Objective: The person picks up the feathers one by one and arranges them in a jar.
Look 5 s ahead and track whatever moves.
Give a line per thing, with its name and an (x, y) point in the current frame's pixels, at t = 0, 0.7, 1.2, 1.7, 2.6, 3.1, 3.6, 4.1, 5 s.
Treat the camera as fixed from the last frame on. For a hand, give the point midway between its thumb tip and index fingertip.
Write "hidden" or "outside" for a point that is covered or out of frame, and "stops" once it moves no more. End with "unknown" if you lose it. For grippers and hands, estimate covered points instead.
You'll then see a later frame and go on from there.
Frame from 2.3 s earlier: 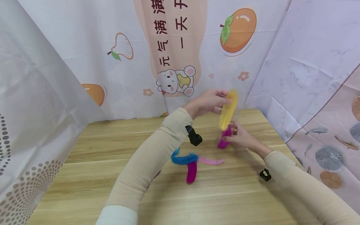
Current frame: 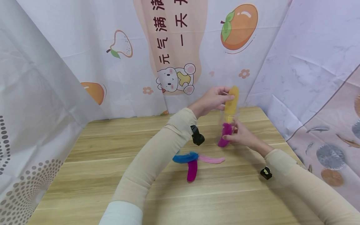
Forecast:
yellow feather: (231, 104) (226, 133) stops
left hand: (235, 96) (234, 95) (232, 98) (222, 105) (191, 115) (174, 130) (173, 157) (186, 160) (186, 160)

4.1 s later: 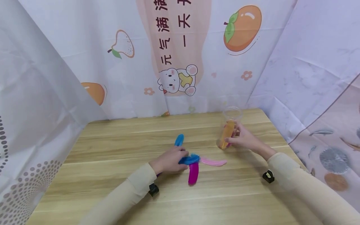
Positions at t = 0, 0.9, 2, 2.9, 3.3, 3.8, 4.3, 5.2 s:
curved blue feather: (188, 161) (189, 159) (190, 159) (190, 160) (191, 162) (192, 161) (192, 157) (194, 156)

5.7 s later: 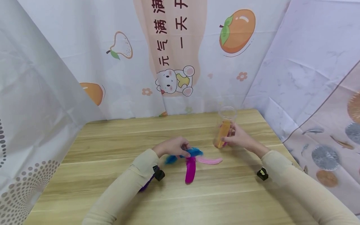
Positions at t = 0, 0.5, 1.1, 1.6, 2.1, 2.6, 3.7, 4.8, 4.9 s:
curved blue feather: (192, 153) (194, 150) (196, 146) (199, 145) (200, 144) (203, 144) (207, 145) (217, 137) (217, 136)
left hand: (188, 156) (190, 153) (193, 151) (195, 151) (196, 150) (198, 150) (204, 150) (214, 142) (215, 141)

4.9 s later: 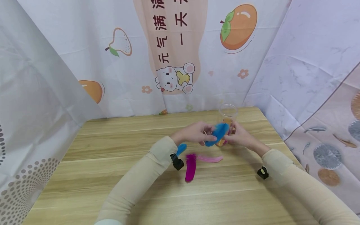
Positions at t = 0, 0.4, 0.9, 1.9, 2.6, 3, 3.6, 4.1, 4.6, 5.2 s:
curved blue feather: (218, 134) (221, 129) (222, 124) (225, 117) (226, 113) (227, 107) (230, 99) (231, 97) (231, 97) (234, 98)
left hand: (215, 139) (218, 135) (220, 129) (223, 122) (223, 118) (224, 112) (230, 101) (231, 100) (231, 100) (233, 102)

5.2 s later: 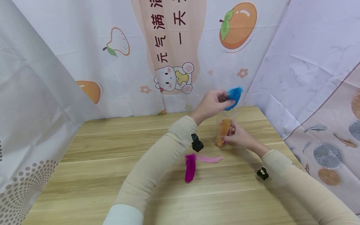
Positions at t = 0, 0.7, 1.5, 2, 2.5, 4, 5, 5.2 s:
curved blue feather: (234, 98) (234, 101) (231, 96) (235, 100) (237, 103) (234, 107) (221, 133) (221, 133)
left hand: (233, 102) (233, 104) (231, 99) (230, 99) (231, 104) (233, 100) (215, 103) (202, 109)

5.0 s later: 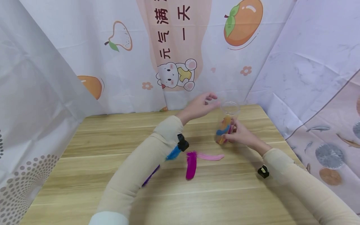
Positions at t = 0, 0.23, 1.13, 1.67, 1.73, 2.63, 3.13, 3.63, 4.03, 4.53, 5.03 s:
blue feather: (175, 153) (175, 153) (175, 153) (178, 150) (178, 150) (178, 152) (177, 152) (176, 155) (178, 150) (181, 146) (181, 143)
left hand: (219, 101) (205, 107) (180, 144) (180, 149) (180, 149) (179, 154) (180, 152) (179, 151) (182, 143) (181, 136) (182, 133)

